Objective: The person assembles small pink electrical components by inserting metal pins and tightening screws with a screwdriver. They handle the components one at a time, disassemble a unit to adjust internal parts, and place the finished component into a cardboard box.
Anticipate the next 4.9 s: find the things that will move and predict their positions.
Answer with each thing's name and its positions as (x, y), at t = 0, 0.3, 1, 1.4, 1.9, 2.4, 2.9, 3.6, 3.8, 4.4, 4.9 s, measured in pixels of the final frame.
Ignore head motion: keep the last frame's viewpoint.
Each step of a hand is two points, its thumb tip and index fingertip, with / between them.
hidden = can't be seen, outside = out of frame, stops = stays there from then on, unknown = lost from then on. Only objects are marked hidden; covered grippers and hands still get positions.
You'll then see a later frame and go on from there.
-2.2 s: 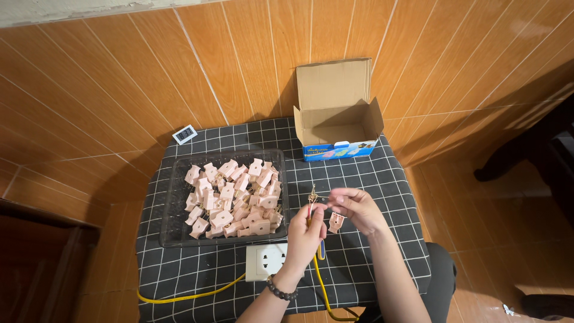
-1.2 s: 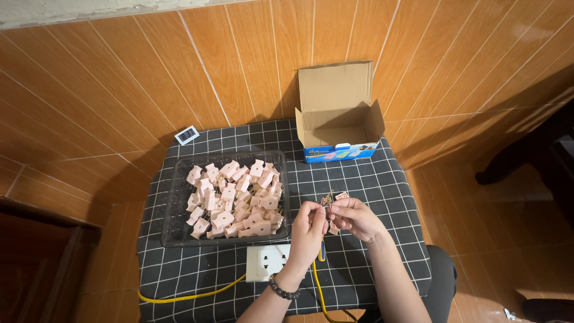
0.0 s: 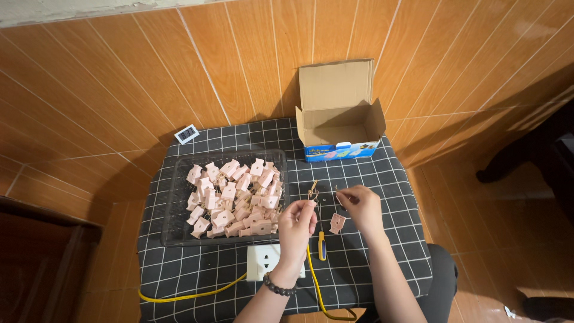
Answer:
yellow electrical cable: (311, 267) (313, 268) (311, 271) (309, 273) stops
brass plug pin: (338, 191) (334, 193) (323, 199) stops
brass plug pin: (313, 188) (321, 191) (330, 203) (329, 208) stops
left hand: (312, 203)/(318, 207) (318, 207)/(323, 209) (326, 212)/(328, 208) (322, 212)/(325, 214) (318, 214)/(322, 214) (320, 215)/(322, 214) (326, 217)/(328, 218) (323, 217)/(325, 219) (334, 224)/(324, 213) (326, 218)/(324, 217) (321, 213)/(321, 214)
right hand: (337, 195)/(338, 193) (330, 200)/(332, 199) (334, 198)/(330, 198) (332, 201)/(331, 211) (327, 209)/(330, 220) (329, 209)/(332, 219) (331, 205)/(333, 217) (328, 208)/(333, 220) (329, 205)/(334, 218) (327, 207)/(331, 217) (328, 208)/(329, 216)

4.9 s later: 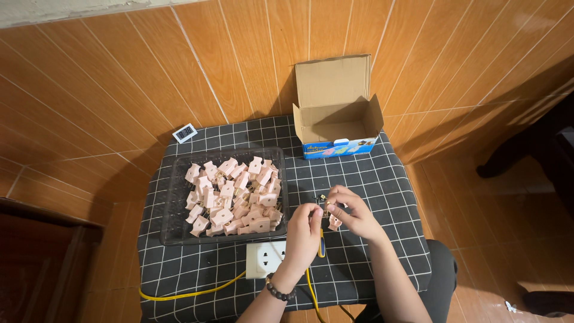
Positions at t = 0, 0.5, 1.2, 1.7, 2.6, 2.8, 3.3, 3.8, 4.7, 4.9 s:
yellow electrical cable: (308, 275) (308, 272) (313, 267) (317, 264) (349, 255) (352, 255) (223, 241) (260, 236) (304, 235) (304, 239)
brass plug pin: (327, 208) (346, 180) (362, 192) stops
left hand: (320, 211)/(321, 211) (317, 210)/(319, 212) (319, 214)/(315, 201) (320, 212)/(314, 200) (351, 272)/(344, 268) (361, 287)/(363, 283) (234, 263)/(242, 246) (266, 250)/(258, 227) (312, 250)/(308, 244) (281, 284)/(289, 243)
right hand: (327, 206)/(328, 213) (346, 181)/(343, 184) (323, 212)/(323, 208) (324, 210)/(323, 205) (352, 193)/(350, 194) (352, 190)/(348, 190) (359, 186)/(353, 183) (345, 187)/(340, 188) (306, 227)/(303, 226) (305, 227)/(301, 225)

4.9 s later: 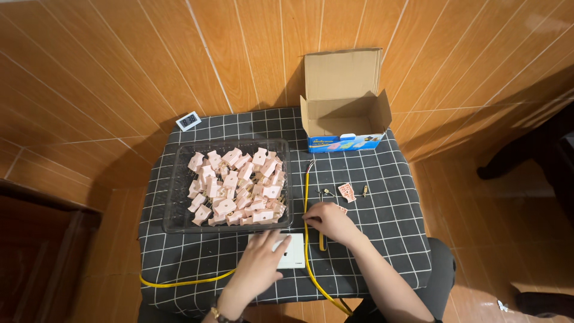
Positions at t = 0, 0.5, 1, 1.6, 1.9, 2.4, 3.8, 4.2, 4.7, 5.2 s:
yellow electrical cable: (306, 233) (293, 229) (304, 270) stops
pink plug housing half: (347, 192) (347, 192) (347, 192) (352, 180) (358, 176) (336, 196) stops
left hand: (281, 277)/(290, 237) (281, 277)/(289, 244) (298, 260)/(300, 241) (330, 192)/(328, 198) (332, 191)/(330, 194) (326, 189)/(329, 183) (326, 198)/(332, 195) (327, 194)/(333, 194) stops
right hand: (307, 221)/(302, 219) (297, 226)/(295, 227) (356, 185)/(359, 178) (346, 183)/(353, 182) (354, 174)/(352, 174) (336, 203)/(325, 192) (337, 204)/(325, 201) (336, 203)/(324, 198) (333, 208)/(322, 197) (332, 209)/(321, 198)

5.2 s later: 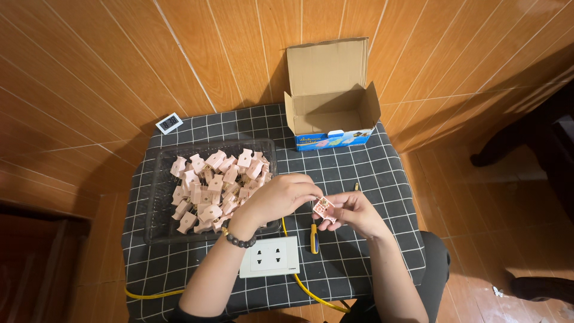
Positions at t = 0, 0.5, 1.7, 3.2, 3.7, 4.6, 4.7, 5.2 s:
yellow and blue screwdriver: (314, 234) (314, 234) (307, 234) (315, 201) (323, 198) (311, 197) (318, 194) (318, 194)
pink plug housing half: (325, 209) (324, 208) (340, 188) (336, 191) stops
brass plug pin: (323, 199) (323, 199) (338, 179) (331, 180) (327, 181) (332, 179) stops
left hand: (315, 196)/(320, 199) (311, 196)/(316, 202) (310, 237)/(308, 233) (319, 207)/(320, 195) (328, 200)/(313, 201) (322, 195)/(306, 189) (328, 192)/(319, 171) (332, 189)/(307, 196)
right hand: (325, 212)/(313, 201) (325, 209)/(313, 199) (344, 185)/(334, 180) (339, 188)/(330, 180) stops

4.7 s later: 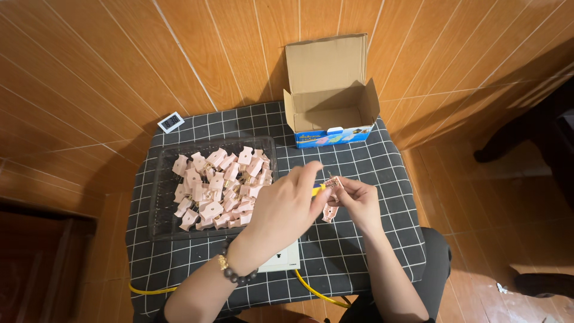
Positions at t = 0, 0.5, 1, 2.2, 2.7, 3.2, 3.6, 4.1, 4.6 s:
yellow and blue screwdriver: (316, 191) (316, 201) (321, 213) (308, 223) (305, 232) (298, 226) (292, 221) stops
pink plug housing half: (334, 187) (335, 191) (337, 192) (326, 205) (321, 195) (321, 184) (343, 174) (349, 174) (340, 179)
left hand: (326, 189)/(317, 168) (330, 186)/(306, 193) (331, 190)/(302, 197) (327, 194)/(302, 204) (305, 217)/(307, 195) (309, 231)/(310, 236) (324, 252)/(321, 251) (326, 229)/(326, 229) (336, 191)/(339, 183)
right hand: (334, 188)/(333, 176) (335, 187)/(333, 175) (333, 189)/(332, 176) (331, 190)/(324, 182) (328, 187)/(319, 182) (336, 181)/(325, 177) (358, 170)/(348, 167) (357, 171)/(354, 167) (344, 176)/(340, 169)

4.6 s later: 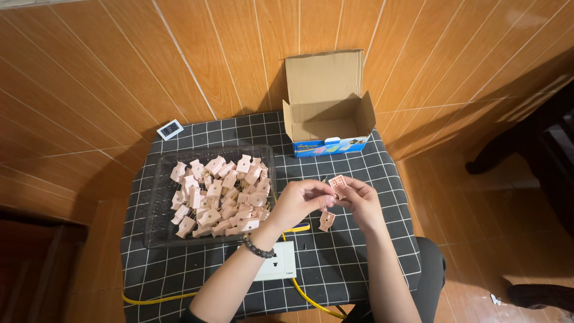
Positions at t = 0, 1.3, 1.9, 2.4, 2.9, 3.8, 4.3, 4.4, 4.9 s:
pink plug housing half: (339, 187) (327, 195) (327, 195) (327, 195) hidden hidden hidden hidden hidden
brass plug pin: hidden (321, 180) (319, 191) (317, 190) (315, 195) (313, 197) (310, 197) stops
left hand: (333, 200)/(336, 192) (314, 208)/(318, 199) (316, 198)/(321, 190) (313, 192)/(317, 187) (311, 197)/(313, 193) (307, 199)/(313, 193) (303, 200)/(309, 195) (301, 201)/(308, 196) (304, 203)/(311, 176)
right hand: (340, 185)/(337, 178) (317, 181)/(320, 168) (320, 192)/(322, 175) (317, 195)/(320, 183) (316, 199)/(313, 194) (314, 200)/(314, 197) stops

